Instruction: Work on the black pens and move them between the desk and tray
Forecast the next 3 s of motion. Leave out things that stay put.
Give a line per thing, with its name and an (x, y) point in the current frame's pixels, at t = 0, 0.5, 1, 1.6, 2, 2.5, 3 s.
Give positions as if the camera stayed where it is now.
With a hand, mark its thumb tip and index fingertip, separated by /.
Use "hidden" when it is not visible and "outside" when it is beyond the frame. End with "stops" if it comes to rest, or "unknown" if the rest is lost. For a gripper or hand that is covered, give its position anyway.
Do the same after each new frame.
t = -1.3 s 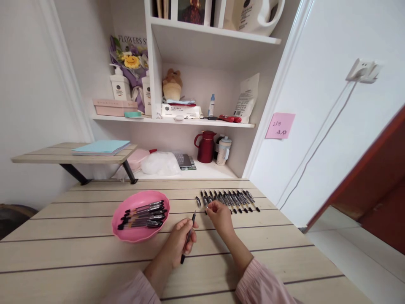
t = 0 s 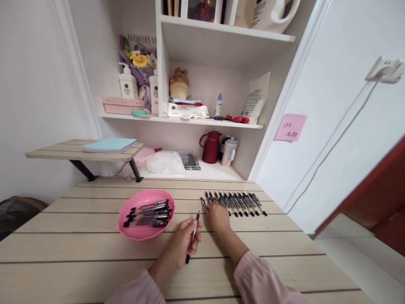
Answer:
left hand: (197, 220)/(201, 227) (198, 220)/(201, 226) (198, 221)/(201, 226) (197, 220)/(201, 227) (198, 220)/(201, 227) (198, 220)/(201, 227) (192, 216)/(193, 217)
right hand: (208, 209)/(208, 213) (209, 213)/(209, 216) (208, 210)/(209, 213) (203, 206)/(207, 208) (205, 206)/(208, 207) (206, 206)/(209, 207) (202, 223)/(203, 234)

